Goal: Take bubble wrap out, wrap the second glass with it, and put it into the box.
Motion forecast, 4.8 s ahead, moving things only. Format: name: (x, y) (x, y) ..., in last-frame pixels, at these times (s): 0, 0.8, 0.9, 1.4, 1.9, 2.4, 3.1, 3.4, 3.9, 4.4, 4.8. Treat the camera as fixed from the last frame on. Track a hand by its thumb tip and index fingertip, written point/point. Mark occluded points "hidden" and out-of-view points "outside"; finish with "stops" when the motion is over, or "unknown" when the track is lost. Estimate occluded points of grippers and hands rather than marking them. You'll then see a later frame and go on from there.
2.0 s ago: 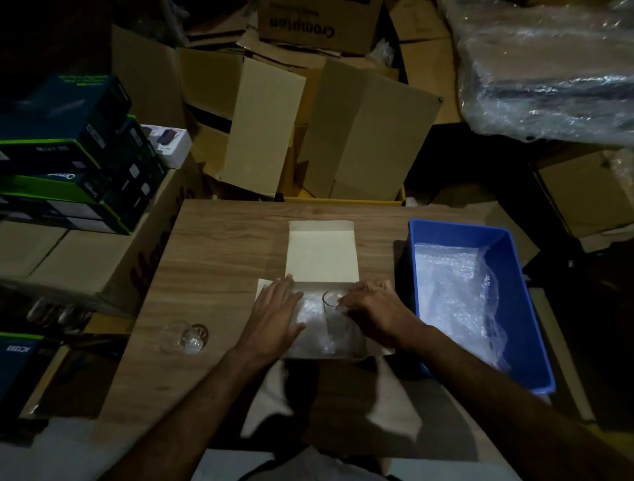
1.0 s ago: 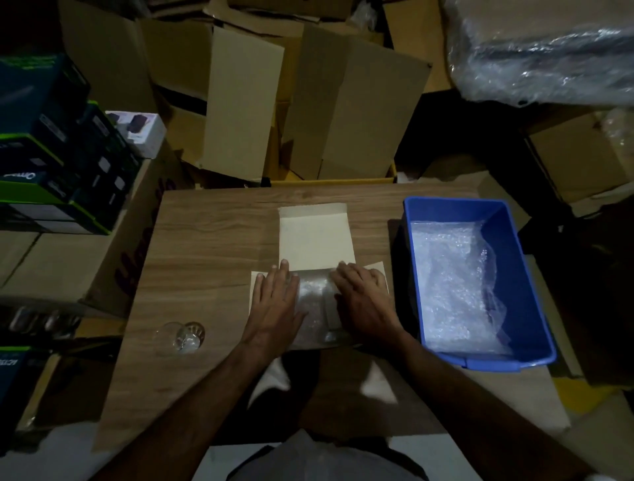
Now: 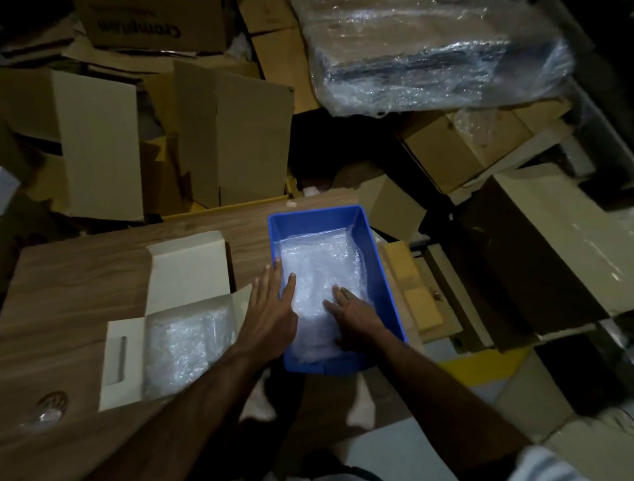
bubble wrap sheet: (321, 288) (325, 291) (326, 290) (328, 290) (325, 298) (321, 311) (176, 332) (175, 343) (143, 368) (123, 351) (93, 318)
left hand: (286, 315)/(289, 272) (292, 310)/(292, 270) (293, 310)/(292, 269) (290, 308)/(291, 270) (294, 304)/(288, 267) (294, 268)/(313, 250) (119, 290)/(140, 281) (113, 305)/(130, 337) (109, 329)/(127, 343) (90, 357)/(86, 302) (51, 326)/(64, 295)
right hand: (338, 338)/(328, 297) (346, 305)/(330, 290) (346, 304)/(331, 291) (318, 310)/(316, 311) (345, 296)/(335, 274) (327, 298)/(332, 252) (185, 299)/(191, 261) (185, 278)/(182, 282) (162, 327)/(160, 331) (139, 341)/(139, 281) (118, 295)/(137, 300)

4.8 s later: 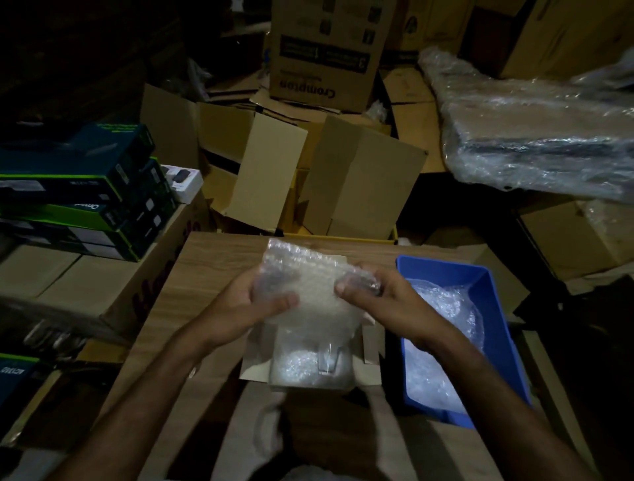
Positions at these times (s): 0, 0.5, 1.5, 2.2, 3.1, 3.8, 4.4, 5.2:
bubble wrap sheet: (312, 298) (316, 320) (314, 330) (338, 326) (326, 324) (326, 333) (281, 338) (183, 338)
left hand: (293, 294)/(297, 275) (307, 311)/(289, 258) (302, 346)/(299, 301) (316, 340)/(307, 327) (317, 337)/(317, 305) (302, 335)/(309, 326) (261, 345)/(267, 331) (185, 372)/(174, 347)
right hand: (339, 285)/(342, 293) (333, 324)/(339, 275) (329, 342)/(329, 298) (359, 300)/(347, 281) (335, 338)/(334, 311) (344, 329)/(334, 324) (291, 329)/(282, 324) (198, 341)/(191, 330)

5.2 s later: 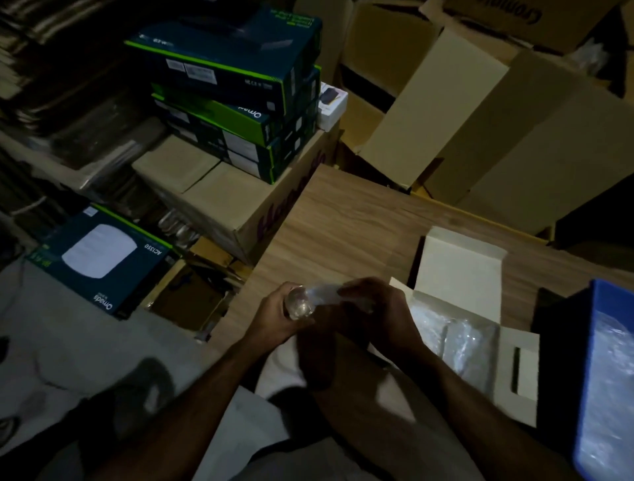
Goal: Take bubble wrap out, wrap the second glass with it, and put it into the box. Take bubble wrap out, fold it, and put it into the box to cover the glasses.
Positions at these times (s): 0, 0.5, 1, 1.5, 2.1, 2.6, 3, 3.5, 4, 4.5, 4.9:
clear drinking glass: (297, 303) (316, 301) (350, 312) (428, 332) (433, 332) (427, 335) (425, 335) (426, 336) (419, 338) stops
bubble wrap sheet: (331, 296) (323, 302) (353, 312) (426, 331) (426, 334) (421, 337) (421, 336) (422, 338) (417, 336) stops
bubble wrap sheet: (612, 397) (612, 397) (612, 397) (612, 397) (612, 397) (612, 397) (612, 397) (612, 397) (612, 397) (593, 391) (597, 396)
left hand: (312, 322)/(304, 292) (328, 313)/(316, 283) (362, 335)/(345, 306) (435, 353)/(429, 317) (438, 356)/(438, 332) (420, 359)/(430, 336) (420, 351)/(428, 335) (423, 367)/(432, 332) (546, 378)/(537, 348) (580, 394)/(608, 351) (581, 397)/(603, 354)
right hand: (345, 304)/(341, 290) (329, 314)/(322, 296) (364, 316)/(358, 313) (437, 346)/(458, 328) (444, 353)/(454, 349) (466, 357)/(471, 321) (466, 359)/(467, 320) (472, 363)/(471, 324) (596, 396)/(617, 359) (624, 452)/outside outside/(618, 414)

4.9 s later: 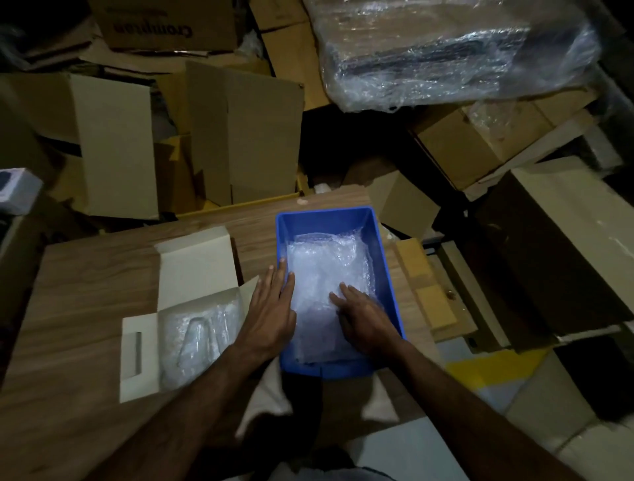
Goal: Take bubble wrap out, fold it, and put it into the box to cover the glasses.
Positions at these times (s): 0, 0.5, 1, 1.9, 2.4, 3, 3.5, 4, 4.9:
bubble wrap sheet: (329, 293) (327, 295) (223, 279) (167, 359) (155, 352) (160, 346) (167, 359) (171, 338) (169, 350)
left hand: (289, 309)/(290, 269) (321, 327)/(310, 267) (198, 293)/(204, 251) (102, 324)/(135, 328) (95, 344)/(91, 304) (107, 380)/(97, 377) (128, 328)/(141, 321) (144, 363)/(125, 305) (140, 353)/(142, 328)
right hand: (339, 313)/(334, 297) (348, 297)/(340, 268) (264, 296)/(251, 267) (175, 354)/(194, 317) (199, 342)/(198, 302) (193, 293)/(204, 301) (226, 272)/(176, 303) (171, 353)/(198, 265) (179, 359)/(183, 301)

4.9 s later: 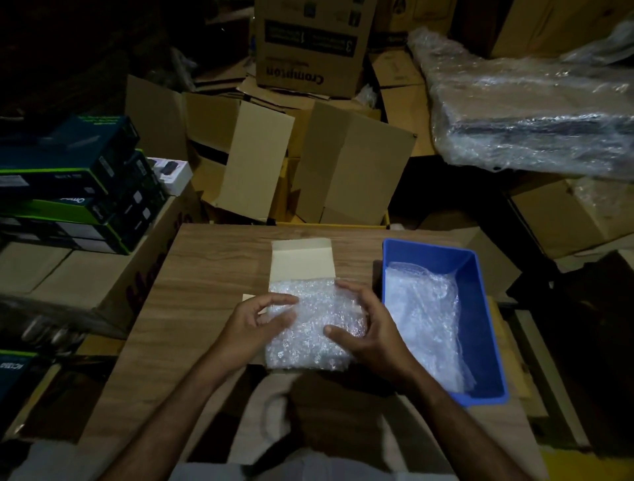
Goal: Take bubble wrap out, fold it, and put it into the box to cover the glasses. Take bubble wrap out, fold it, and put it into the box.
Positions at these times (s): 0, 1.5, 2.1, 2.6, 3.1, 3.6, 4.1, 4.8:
clear drinking glass: (292, 331) (292, 331) (292, 322) (291, 327) (290, 328) (290, 330) (298, 330) (311, 331)
bubble wrap sheet: hidden hidden (291, 322) (290, 327) (289, 328) (290, 330) (298, 331) (311, 333)
bubble wrap sheet: (313, 323) (290, 332) (275, 337) stops
left hand: (293, 319)/(296, 299) (275, 317)/(285, 306) (274, 311)/(283, 305) (281, 351)/(278, 317) (278, 349)/(274, 322) (270, 348)/(277, 321) (333, 321)/(336, 295) (392, 335)/(398, 303)
right hand: (328, 331)/(337, 286) (305, 342)/(308, 333) (277, 353)/(284, 340) (296, 348)/(293, 332) (298, 347)/(294, 331) (298, 351)/(296, 332) (358, 324)/(364, 297) (425, 348)/(418, 337)

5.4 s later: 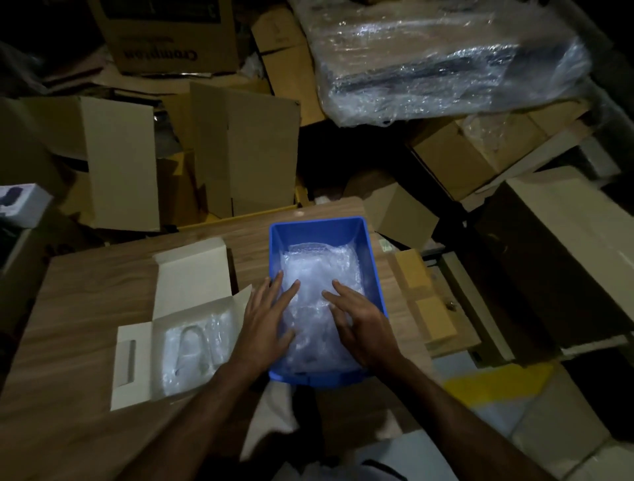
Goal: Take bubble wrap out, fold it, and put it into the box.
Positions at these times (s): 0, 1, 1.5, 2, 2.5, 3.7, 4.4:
bubble wrap sheet: (317, 303) (169, 363) (131, 387) (119, 382) (58, 396) (81, 398) (74, 400)
left hand: (297, 326)/(297, 282) (96, 320)/(131, 328) (53, 373)/(68, 381) (60, 406)/(69, 363) outside (37, 400)/(28, 373) (32, 384)/(57, 377)
right hand: (333, 307)/(326, 290) (199, 297)/(168, 335) (155, 349)/(173, 349) (158, 369)/(162, 327) (95, 362)/(119, 356) (77, 377)/(125, 310) (79, 386)/(96, 380)

